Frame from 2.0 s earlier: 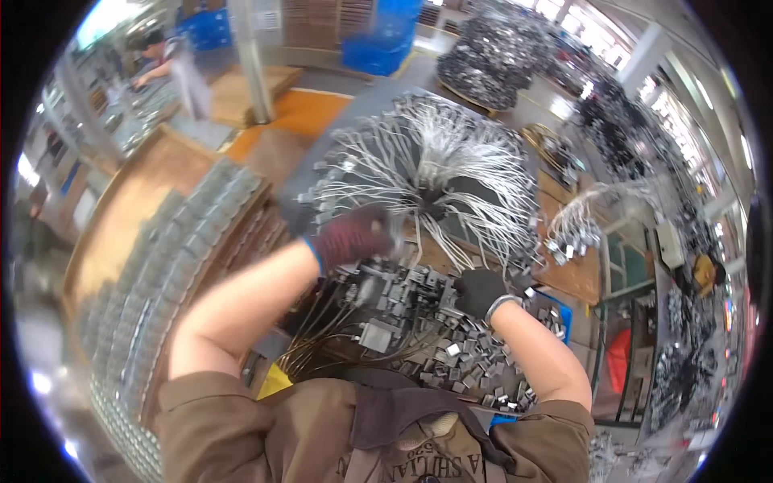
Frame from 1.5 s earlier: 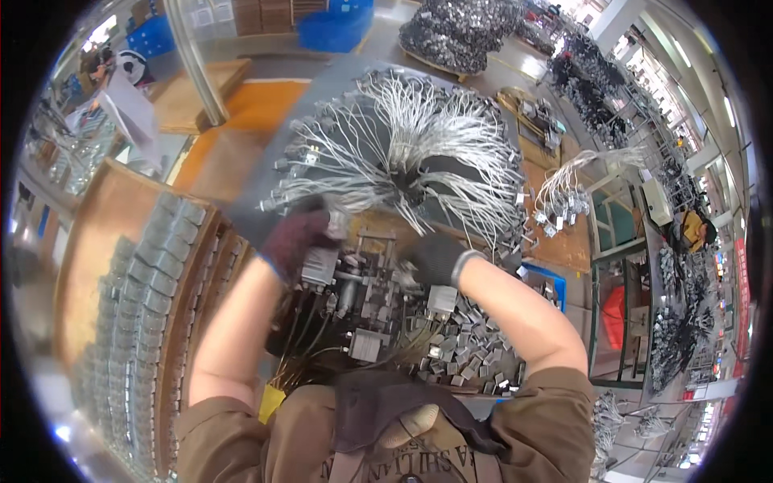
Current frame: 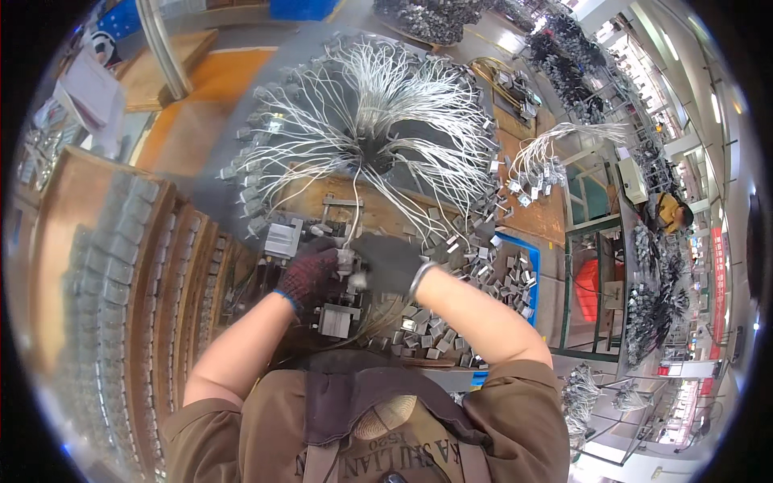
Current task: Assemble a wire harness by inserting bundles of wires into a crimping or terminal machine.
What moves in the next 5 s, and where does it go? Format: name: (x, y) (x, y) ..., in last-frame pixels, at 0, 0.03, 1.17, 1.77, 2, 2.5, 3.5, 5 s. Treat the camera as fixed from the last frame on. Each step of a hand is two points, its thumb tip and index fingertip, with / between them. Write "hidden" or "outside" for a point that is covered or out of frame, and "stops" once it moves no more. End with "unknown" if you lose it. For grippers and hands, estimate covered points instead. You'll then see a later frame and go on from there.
small metal housing: hidden hidden hidden hidden hidden (86, 242) (338, 227) (352, 257)
white wire lead with socket: hidden hidden hidden hidden hidden (378, 218) (400, 219) (369, 201)
left hand: (340, 279)/(341, 257) (346, 274)/(347, 256) (334, 268)/(328, 245) (66, 237)/(59, 209) (68, 240)/(72, 217) (83, 243)/(87, 230) (336, 223)/(343, 217) (346, 280)/(335, 250)
right hand: (361, 262)/(364, 239) (361, 266)/(362, 243) (393, 233)/(398, 217) (454, 219)/(453, 206) (394, 171)/(390, 158) (320, 268)/(325, 252) (398, 280)/(396, 270) (366, 259)/(339, 235)

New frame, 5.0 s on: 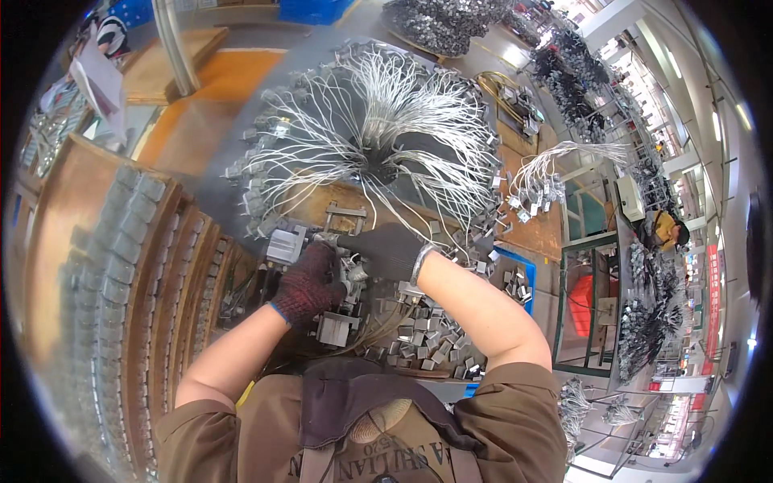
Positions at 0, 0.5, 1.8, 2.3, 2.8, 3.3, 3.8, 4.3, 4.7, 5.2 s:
left hand: (344, 289)/(335, 258) (341, 274)/(334, 246) (346, 286)/(339, 258) (343, 279)/(334, 262) (335, 285)/(334, 265) (343, 280)/(334, 260) (337, 280)/(331, 256) (361, 262)/(360, 234) (144, 181)/(160, 140) (81, 237)/(84, 237)
right hand: (365, 268)/(339, 243) (351, 261)/(334, 234) (362, 283)/(360, 271) (366, 251)/(380, 235) (367, 236)/(378, 219) (422, 223)/(424, 209) (429, 254)/(430, 232) (426, 246)/(427, 241) (449, 237)/(442, 225) (441, 182)/(452, 168)

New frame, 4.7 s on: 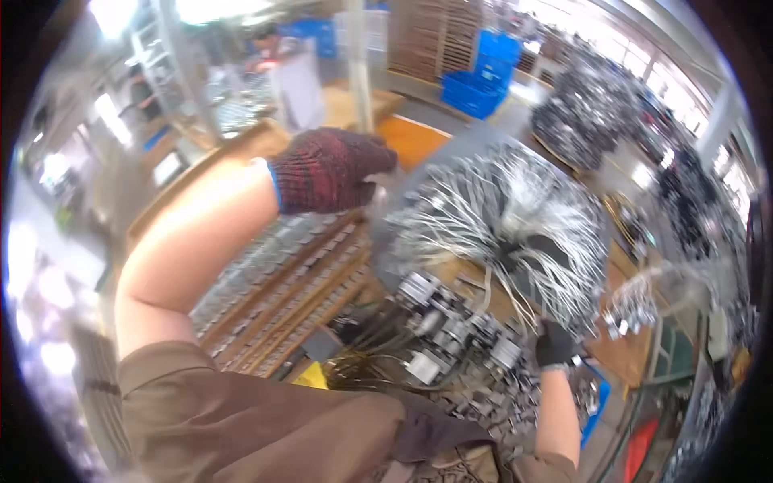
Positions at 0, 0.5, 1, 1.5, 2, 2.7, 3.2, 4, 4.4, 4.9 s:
small metal housing: hidden (268, 192) (377, 106) (476, 330) (467, 306) (465, 310) (464, 320) (463, 324) stops
white wire lead with socket: hidden hidden (516, 305) (513, 308) (496, 275) (496, 277) (488, 286) (490, 291) stops
left hand: (366, 183)/(384, 166) (257, 194)/(258, 196) (369, 114)/(375, 104) (458, 350)/(468, 338) (449, 311)/(453, 290) (452, 325)/(456, 306) (453, 334)/(460, 324) (455, 328)/(451, 312) (447, 324)/(445, 309) (354, 208)/(362, 182)
right hand: (545, 331)/(542, 320) (552, 281)/(563, 271) (466, 339)/(466, 334) (503, 365)/(494, 358) (472, 321)/(467, 295) (467, 313)/(460, 292) (466, 332)/(472, 319) (463, 336)/(468, 325) (524, 315)/(527, 307) (546, 332)/(547, 321)

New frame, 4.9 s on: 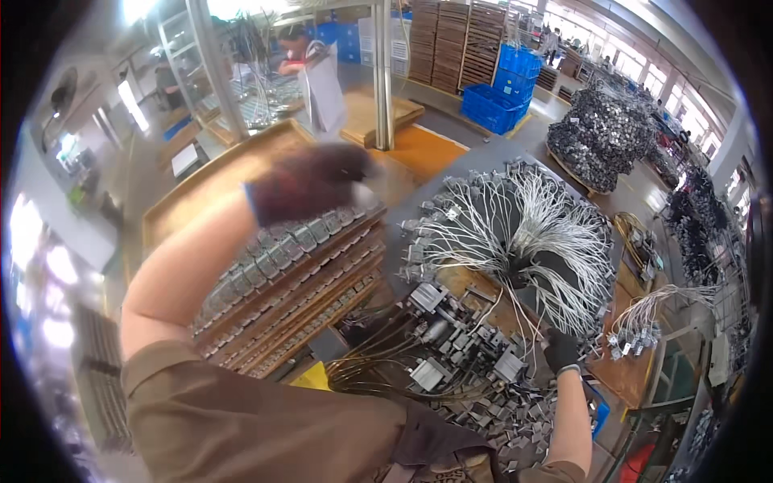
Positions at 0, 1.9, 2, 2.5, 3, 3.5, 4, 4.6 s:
small metal housing: hidden (469, 310) (452, 271) (466, 337) (465, 330) (462, 338) (451, 345) (456, 333)
white wire lead with socket: (489, 313) (492, 291) (478, 266) (458, 267) stops
white wire lead with socket: hidden (516, 316) (511, 298) (502, 299) (503, 293) (489, 298) (485, 303) (481, 299)
left hand: (371, 209)/(380, 186) (470, 320)/(474, 312) (460, 277)/(461, 270) (454, 344)/(461, 319) (456, 335)/(461, 317) (459, 334)/(463, 329) (447, 346)/(453, 325) (456, 332)/(451, 322)
right hand: (548, 348)/(549, 337) (502, 370)/(497, 365) (496, 346)/(491, 340) (473, 343)/(467, 313) (474, 323)/(465, 304) (467, 349)/(473, 331) (460, 356)/(460, 340) (470, 338)/(474, 337)

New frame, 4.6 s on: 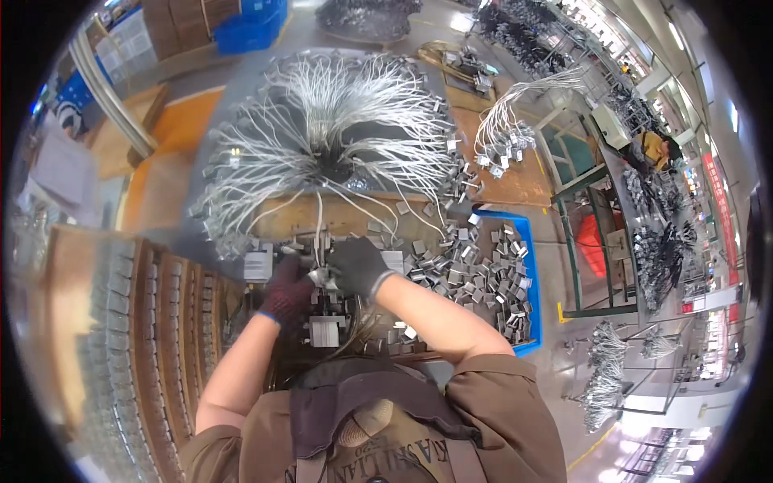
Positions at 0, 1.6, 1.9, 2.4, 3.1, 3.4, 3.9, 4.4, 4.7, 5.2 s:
small metal housing: hidden (34, 242) (329, 290) (219, 234) (319, 276) (316, 270) (313, 268) (309, 261) (318, 276) (319, 280)
white wire lead with socket: (319, 223) (318, 228) (318, 228) (270, 236) (281, 231) stops
white wire lead with socket: hidden hidden (354, 222) (308, 210) (309, 218) (307, 212) (306, 210) (303, 208) (310, 232) (317, 226)
left hand: (319, 276)/(309, 267) (48, 267)/(50, 236) (331, 286)/(327, 272) (237, 224)/(225, 211) (325, 296)/(313, 266) (322, 292)/(314, 269) (321, 295)/(311, 264) (313, 273)/(314, 265) (329, 293)/(329, 270) (323, 287)/(313, 270)
right hand: (339, 266)/(342, 261) (347, 284)/(341, 271) (394, 267)/(388, 263) (336, 271)/(324, 264) (342, 263)/(312, 254) (335, 261)/(308, 248) (333, 264)/(305, 253) (324, 259)/(305, 240) (342, 281)/(332, 267) (338, 279)/(331, 273)

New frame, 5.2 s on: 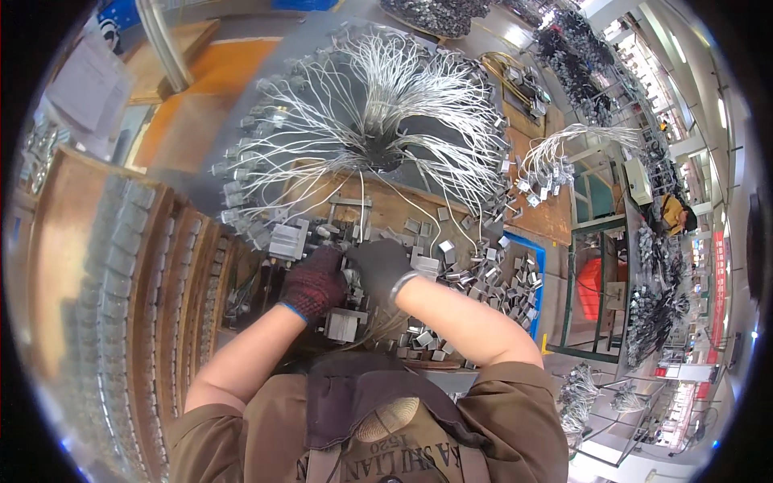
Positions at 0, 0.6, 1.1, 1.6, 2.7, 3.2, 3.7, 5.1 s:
small metal housing: hidden hidden hidden (63, 309) hidden (324, 260) (380, 268) (352, 253)
white wire lead with socket: (418, 206) (404, 200) (431, 196) (403, 211) (449, 215) (406, 226) (443, 218) (397, 193)
left hand: (348, 274)/(339, 253) (346, 269)/(334, 245) (197, 248)/(187, 183) (56, 306)/(56, 285) unknown
right hand: (364, 269)/(357, 261) (410, 227)/(415, 222) (452, 214)/(453, 212) (423, 238)/(423, 235) (489, 209)/(499, 202) (393, 301)/(378, 286) (449, 276)/(444, 271) (359, 252)/(341, 235)

